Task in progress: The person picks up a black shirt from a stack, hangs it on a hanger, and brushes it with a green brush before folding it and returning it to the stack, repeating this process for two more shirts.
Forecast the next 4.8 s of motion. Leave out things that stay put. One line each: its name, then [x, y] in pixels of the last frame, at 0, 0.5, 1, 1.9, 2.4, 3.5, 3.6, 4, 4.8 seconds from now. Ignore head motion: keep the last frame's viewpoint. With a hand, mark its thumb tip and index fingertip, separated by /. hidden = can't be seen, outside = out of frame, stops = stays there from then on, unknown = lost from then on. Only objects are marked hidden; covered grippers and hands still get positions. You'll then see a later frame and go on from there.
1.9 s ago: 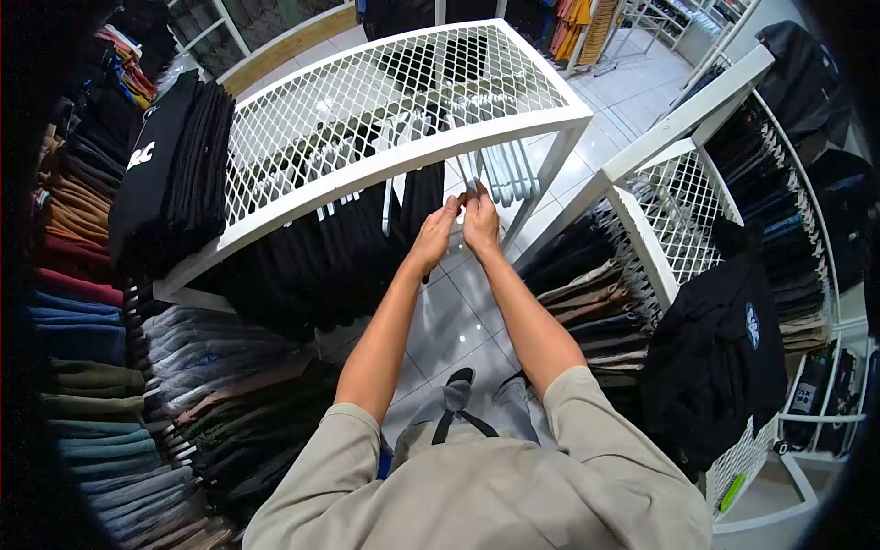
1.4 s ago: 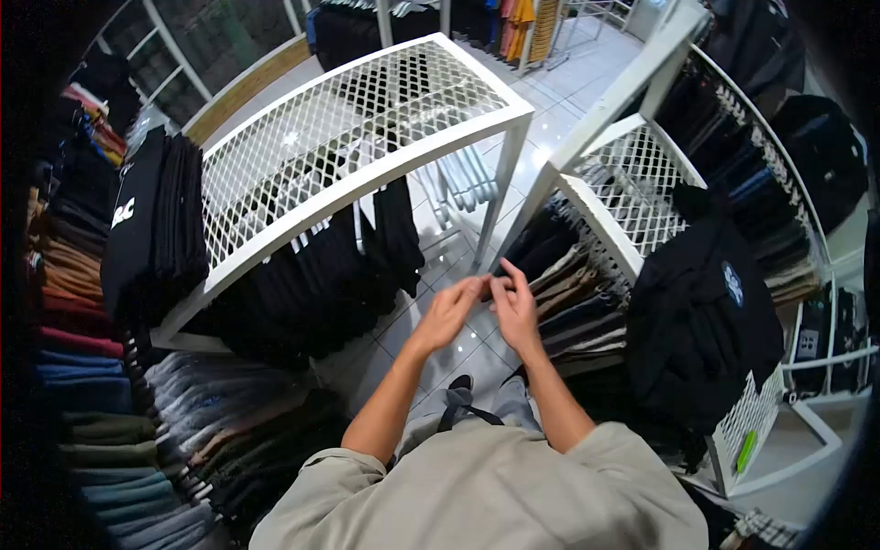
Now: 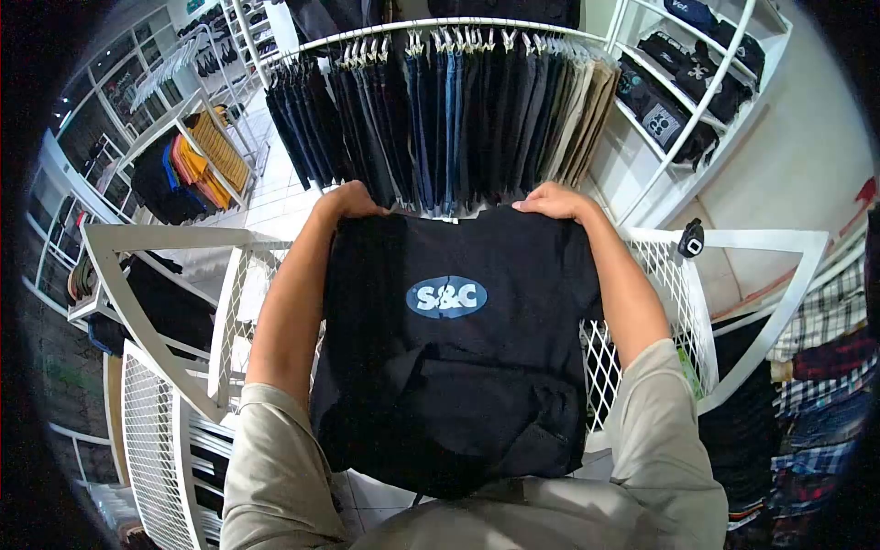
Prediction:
black T-shirt with blue S&C logo: [451, 344] [447, 343] outside outside outside outside outside [297, 535] outside
left hand: [386, 218]/[362, 209] [276, 195]/[270, 185] unknown
right hand: [514, 210]/[523, 212] [603, 162]/[599, 166] unknown

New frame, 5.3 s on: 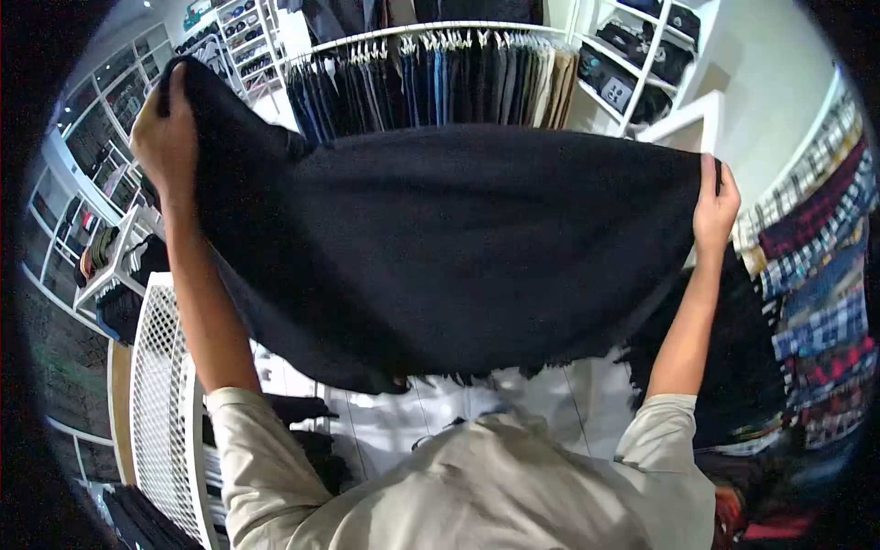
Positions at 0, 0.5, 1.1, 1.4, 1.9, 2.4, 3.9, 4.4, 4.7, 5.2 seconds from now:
black T-shirt with blue S&C logo: [447, 247] [462, 211] [452, 226] [445, 237] [441, 242] [452, 216] [487, 220] [521, 208] [536, 204] [538, 196]
green brush: [632, 223] [632, 223] [632, 223] [632, 223] [632, 223] [632, 223] [643, 231] [654, 225] stops
left hand: [180, 67]/[174, 71] [330, 88]/[323, 101] [249, 181]/[273, 181] [281, 197]/[291, 174] [295, 180]/[302, 169] [314, 157]/[310, 147] [588, 279]/[590, 256] [626, 264]/[629, 248] [623, 256]/[622, 251] [605, 224]/[593, 234]
right hand: [706, 154]/[700, 158] [569, 123]/[572, 129] [609, 170]/[603, 163] [589, 162]/[589, 151] [586, 164]/[588, 164] [584, 144]/[594, 135] [648, 242]/[656, 220] [660, 248]/[668, 234] [640, 263]/[646, 245] [642, 235]/[647, 213]

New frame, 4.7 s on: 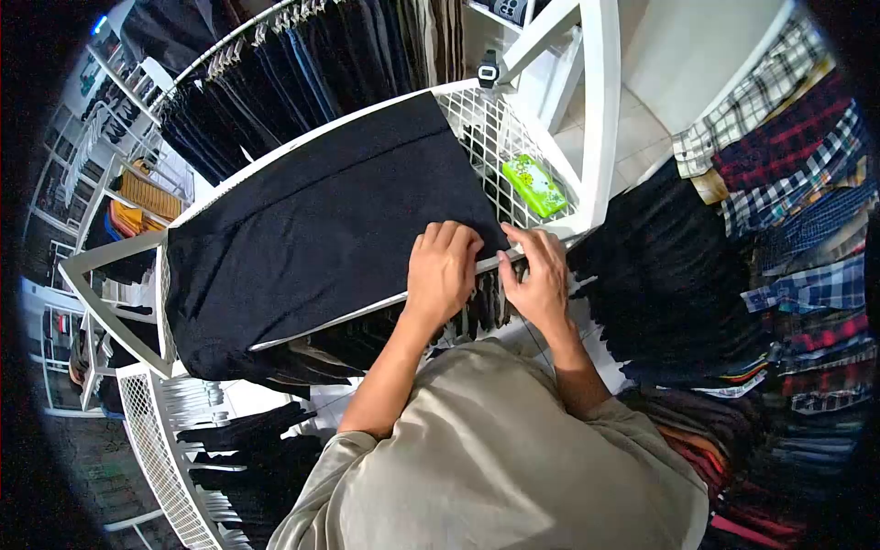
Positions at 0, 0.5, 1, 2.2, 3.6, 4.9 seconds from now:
black T-shirt with blue S&C logo: [330, 227] [323, 220] [321, 220] [253, 277] [258, 225] [209, 268]
left hand: [475, 249]/[472, 242] [435, 216]/[422, 233] [478, 247]/[467, 223] [221, 372]/[220, 368] [121, 242]/[131, 228] [170, 330]/[156, 325]
right hand: [506, 252]/[508, 226] [492, 220]/[495, 183] [510, 204]/[512, 198] [269, 355]/[257, 343] [461, 129]/[464, 120] [191, 226]/[187, 210]

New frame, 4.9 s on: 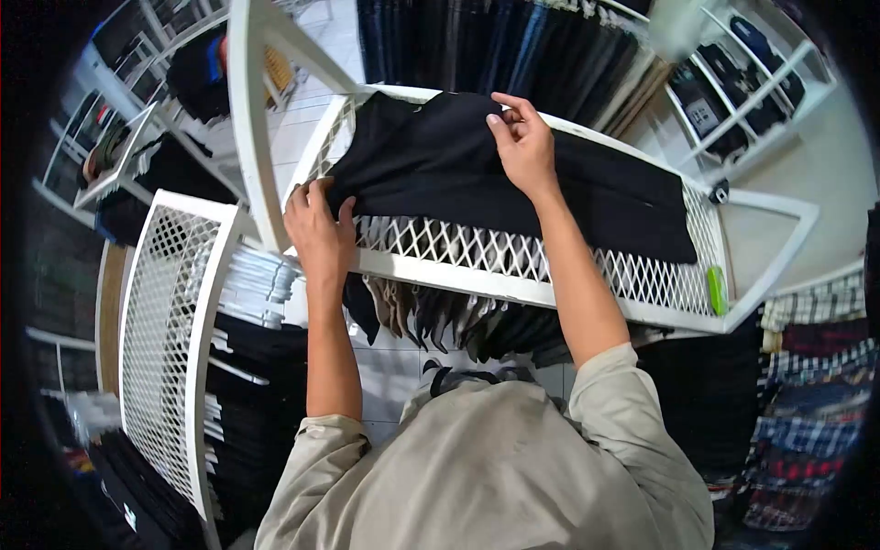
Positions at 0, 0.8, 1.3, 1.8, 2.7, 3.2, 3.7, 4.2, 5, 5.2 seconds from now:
black T-shirt with blue S&C logo: [488, 179] [568, 194] [587, 193] [516, 154] [425, 172] [450, 109] [583, 161] [526, 229] [603, 266] [613, 268]
left hand: [345, 200]/[327, 181] [684, 270]/[688, 253] [698, 249]/[699, 242] [505, 145]/[491, 152] [342, 199]/[320, 197] [353, 131]/[334, 119] [538, 271]/[557, 273] [498, 328]/[467, 309] [540, 315]/[542, 321] [578, 326]/[571, 330]
right hand: [488, 120]/[493, 101] [666, 175]/[668, 166] [670, 170]/[672, 163] [527, 68]/[523, 64] [371, 109]/[380, 93] [476, 11]/[482, 1] [689, 175]/[684, 156] [606, 342]/[603, 332] [703, 273]/[715, 260] [671, 317]/[677, 311]

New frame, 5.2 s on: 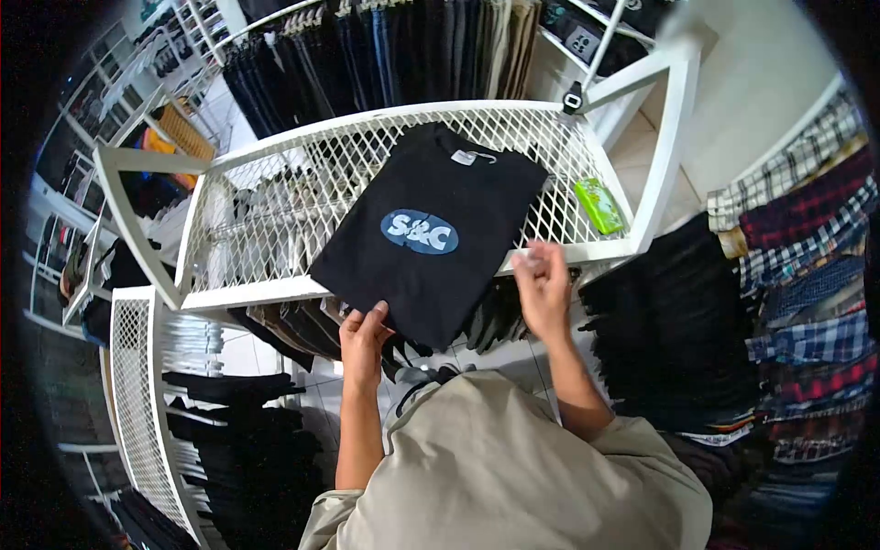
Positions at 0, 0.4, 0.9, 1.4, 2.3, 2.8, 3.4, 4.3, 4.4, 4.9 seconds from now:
black T-shirt with blue S&C logo: [429, 231] [460, 257] [448, 293] [281, 409] hidden hidden outside stops
left hand: [380, 303]/[379, 308] [371, 317]/[390, 300] [407, 329]/[395, 296] [265, 459]/[247, 423] unknown
right hand: [513, 259]/[528, 249] [515, 297]/[519, 277] [529, 301]/[513, 287] [320, 399]/[306, 369] unknown

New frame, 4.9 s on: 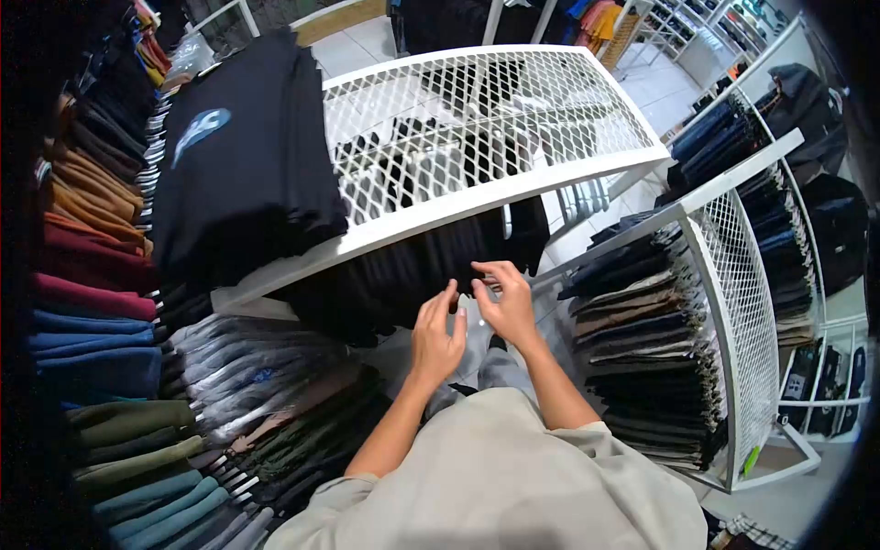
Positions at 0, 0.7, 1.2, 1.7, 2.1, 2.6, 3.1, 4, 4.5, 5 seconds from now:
green brush: [751, 461] [751, 461] [751, 461] [751, 461] [751, 461] [751, 461] [750, 457] [712, 489] [672, 490] [679, 490]
black T-shirt with red logo: [529, 234] [539, 220] [550, 224] [578, 256] [619, 336] [678, 448] [713, 467] [715, 479] [684, 477] [677, 470]
white hanger with red label: hidden hidden hidden [561, 211] [624, 286] [706, 415] [731, 439] [726, 457] [693, 456] [693, 436]
left hand: [461, 313]/[452, 282] [531, 249]/[530, 223] [537, 252]/[535, 223] [555, 275]/[549, 239] [604, 291]/[613, 256] [701, 426]/[712, 414] [725, 444]/[730, 436] [724, 466]/[718, 461] [695, 466]/[682, 462] [694, 445]/[682, 443]
right hand: [477, 283]/[477, 265] [530, 212]/[539, 198] [541, 209]/[548, 207] [582, 262]/[588, 262] [629, 352]/[638, 351] [704, 460]/[712, 458] [747, 455]/[755, 455] [704, 486]/[722, 496] [659, 486]/[684, 495] [670, 485]/[692, 497]

